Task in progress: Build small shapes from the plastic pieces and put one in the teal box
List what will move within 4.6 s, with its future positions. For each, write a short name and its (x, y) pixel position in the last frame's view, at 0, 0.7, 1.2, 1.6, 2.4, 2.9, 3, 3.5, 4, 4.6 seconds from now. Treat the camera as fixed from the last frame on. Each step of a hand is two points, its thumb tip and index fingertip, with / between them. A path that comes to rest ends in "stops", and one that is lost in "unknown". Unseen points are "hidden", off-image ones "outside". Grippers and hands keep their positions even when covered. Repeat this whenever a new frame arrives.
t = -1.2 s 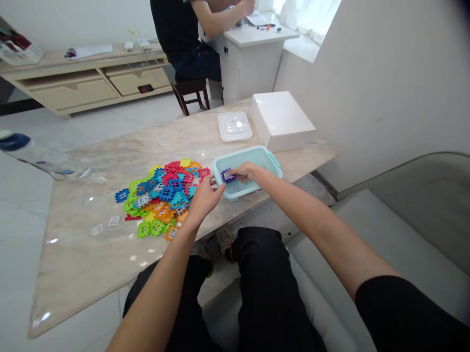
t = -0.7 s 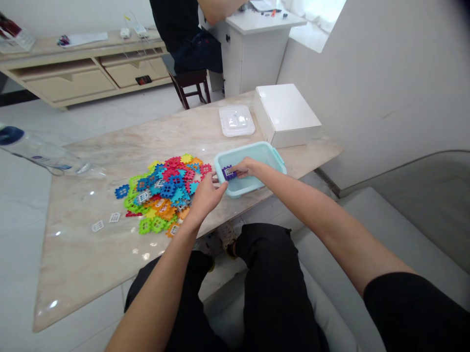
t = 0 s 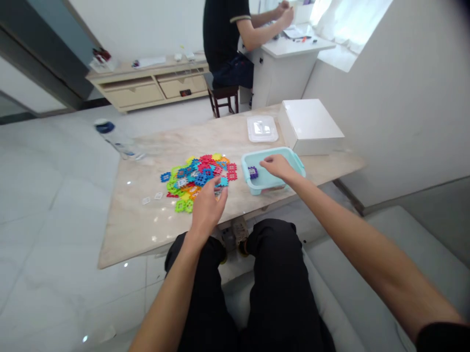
orange square piece with white center: (202, 214) (202, 214) (202, 214) (202, 214) (202, 214) (202, 214) (202, 214) (203, 215) (201, 219) (194, 201)
left hand: (225, 190)/(222, 180) (173, 318)/(149, 294) (162, 308)/(146, 285) (158, 302)/(142, 281) (177, 318)/(160, 293) (158, 282)/(157, 265) (158, 269)/(160, 260) (152, 265)/(157, 257) (154, 272)/(161, 266) (196, 281)/(197, 264)
right hand: (260, 166)/(262, 166) (227, 275)/(223, 259) (198, 293)/(193, 281) (185, 287)/(179, 279) (233, 289)/(227, 277) (231, 242)/(229, 234) (225, 228)/(225, 222) (196, 220)/(207, 209) (203, 218)/(205, 216) (190, 204)/(193, 203)

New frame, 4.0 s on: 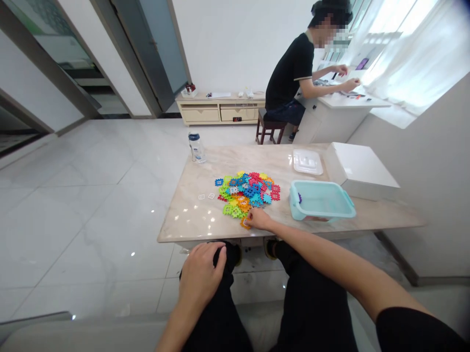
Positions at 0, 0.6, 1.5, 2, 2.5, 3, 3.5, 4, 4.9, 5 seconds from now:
orange square piece with white center: (246, 223) (254, 204) (219, 218) stops
orange square piece with white center: hidden hidden hidden hidden hidden (217, 193) (218, 198) (214, 199) (206, 192) (200, 192)
orange square piece with white center: hidden hidden hidden (246, 204) (245, 204) (224, 193) (226, 193) (222, 196) (226, 198) (225, 203)
left hand: (224, 248)/(226, 248) (246, 274)/(244, 260) (220, 205)/(222, 211) (217, 215)/(216, 213) (202, 207)/(204, 205) (214, 191)/(217, 192) (219, 197)/(217, 195) (219, 195)/(219, 196) (206, 190)/(205, 191) (200, 189)/(199, 189)
right hand: (247, 223)/(249, 222) (250, 206)/(252, 205) (221, 222)/(218, 218) (248, 210)/(246, 201) (247, 201)/(246, 200) (223, 190)/(225, 193) (227, 191)/(227, 192) (221, 194)/(220, 192) (224, 205)/(223, 196) (225, 210)/(222, 200)

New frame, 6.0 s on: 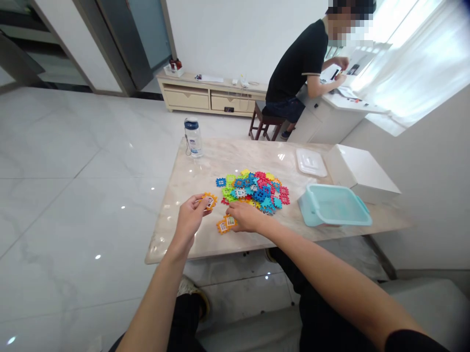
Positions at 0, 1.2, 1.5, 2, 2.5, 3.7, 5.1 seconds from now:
orange square piece with white center: (231, 222) (232, 225) (232, 224) (229, 225) (226, 227) (223, 225) (222, 227)
left hand: (211, 196)/(207, 197) (215, 198)/(213, 198) (215, 197)/(212, 198) (213, 196)/(209, 197) (211, 197)/(208, 198) (200, 197)/(200, 196) (201, 196)/(201, 196)
right hand: (232, 228)/(229, 218) (236, 231)/(231, 221) (235, 230)/(231, 221) (232, 229)/(228, 223) (228, 230)/(226, 223) (224, 230)/(220, 224) (222, 233)/(217, 224)

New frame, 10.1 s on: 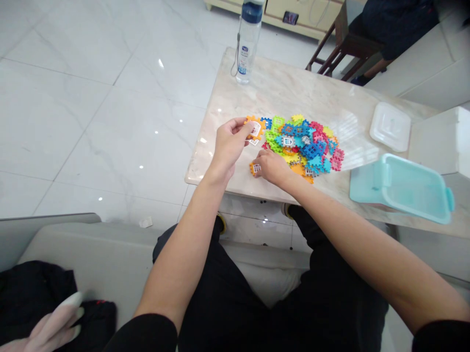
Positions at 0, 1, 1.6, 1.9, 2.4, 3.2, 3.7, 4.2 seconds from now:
orange square piece with white center: (254, 128) (262, 137) (277, 148) (269, 149) (260, 149) (274, 153) (257, 167) (257, 168)
left hand: (255, 123)/(254, 123) (272, 132)/(259, 134) (295, 151)/(277, 151) (288, 155)/(272, 151) (270, 154)/(262, 148) (258, 135)/(249, 135) (246, 133)/(246, 133) (245, 134)/(248, 133)
right hand: (256, 174)/(254, 167) (267, 154)/(272, 129) (275, 162)/(275, 152) (272, 163)/(268, 149) (263, 162)/(257, 145) (270, 160)/(270, 149) (258, 173)/(254, 163) (257, 173)/(254, 164)

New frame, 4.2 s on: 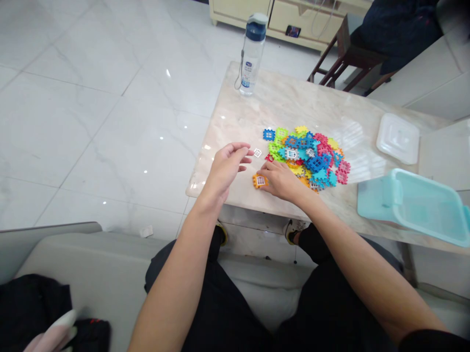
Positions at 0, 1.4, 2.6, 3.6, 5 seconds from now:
orange square piece with white center: (260, 181) (261, 181) (260, 181) (261, 181) (270, 178)
left hand: (249, 150)/(251, 148) (246, 145)/(245, 144) (247, 145)/(246, 143) (246, 145)/(246, 143) (281, 158)/(274, 159)
right hand: (261, 186)/(257, 177) (262, 186)/(255, 178) (260, 187)/(256, 179) (262, 187)/(259, 178) (294, 187)/(296, 179)

